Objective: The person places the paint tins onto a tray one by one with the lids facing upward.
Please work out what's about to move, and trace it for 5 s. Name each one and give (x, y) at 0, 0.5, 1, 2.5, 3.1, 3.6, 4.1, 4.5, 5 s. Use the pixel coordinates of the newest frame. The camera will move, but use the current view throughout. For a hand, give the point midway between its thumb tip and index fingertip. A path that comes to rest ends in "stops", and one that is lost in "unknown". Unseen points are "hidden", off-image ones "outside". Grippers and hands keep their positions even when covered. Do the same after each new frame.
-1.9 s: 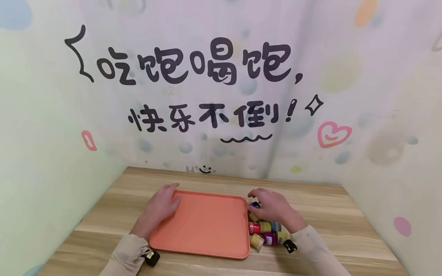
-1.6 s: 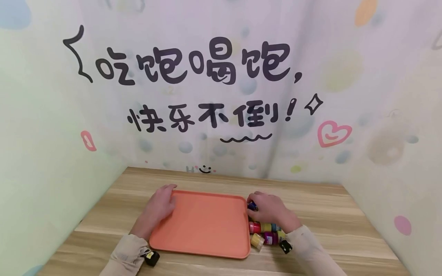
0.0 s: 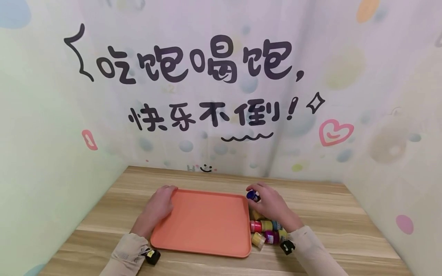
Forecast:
dark blue paint tin: (253, 195) (250, 196) (243, 197) stops
right hand: (246, 196) (244, 197) (238, 198) (251, 201) (253, 207) (252, 210) (251, 214) (252, 209) (250, 207)

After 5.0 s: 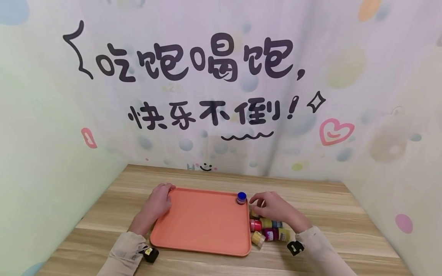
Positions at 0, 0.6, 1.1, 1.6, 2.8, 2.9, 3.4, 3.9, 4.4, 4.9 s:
ochre yellow paint tin: (254, 212) (254, 209) (252, 205) (248, 199) (236, 195) (235, 195) stops
right hand: (250, 206) (252, 206) (250, 202) (245, 198) (233, 195) (232, 194) stops

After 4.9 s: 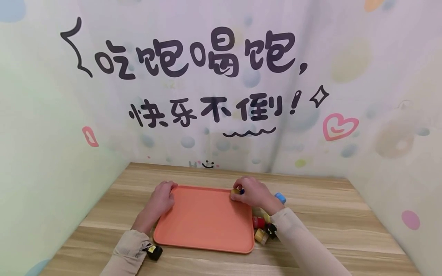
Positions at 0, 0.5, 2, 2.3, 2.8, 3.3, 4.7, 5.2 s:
light blue paint tin: (280, 199) (280, 199) (280, 199) (280, 199) (280, 199) (276, 194) (274, 193) (271, 191)
right hand: (231, 193) (233, 190) (263, 186) (269, 188) (270, 191) (271, 195) (268, 194) (265, 191)

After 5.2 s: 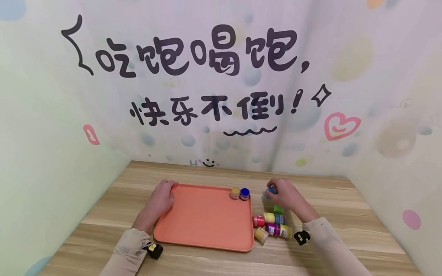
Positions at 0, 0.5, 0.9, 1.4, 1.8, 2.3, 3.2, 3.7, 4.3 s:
light blue paint tin: (271, 191) (266, 189) (261, 185) (256, 182) (250, 181) (240, 181) (226, 189) stops
right hand: (266, 191) (263, 188) (256, 185) (250, 183) (244, 181) (235, 181) (223, 190) (223, 191) (226, 189)

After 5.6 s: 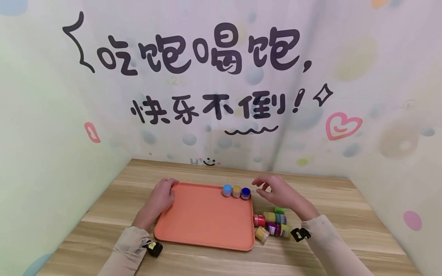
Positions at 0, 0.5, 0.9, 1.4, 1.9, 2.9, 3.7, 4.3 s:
right hand: (254, 188) (264, 194) (269, 196) (272, 201) (271, 205) (270, 205) (272, 202) (274, 203)

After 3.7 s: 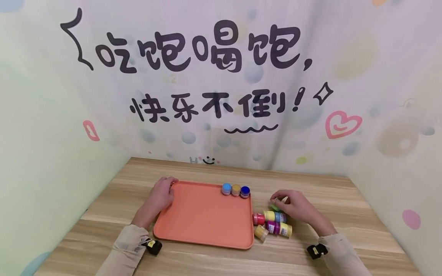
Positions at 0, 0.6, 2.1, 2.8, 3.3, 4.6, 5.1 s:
green paint tin: (276, 205) (275, 204) (271, 201) (266, 195) (260, 192) (242, 188) (232, 184)
right hand: (271, 201) (273, 202) (269, 196) (262, 194) (255, 191) (236, 186) (229, 183)

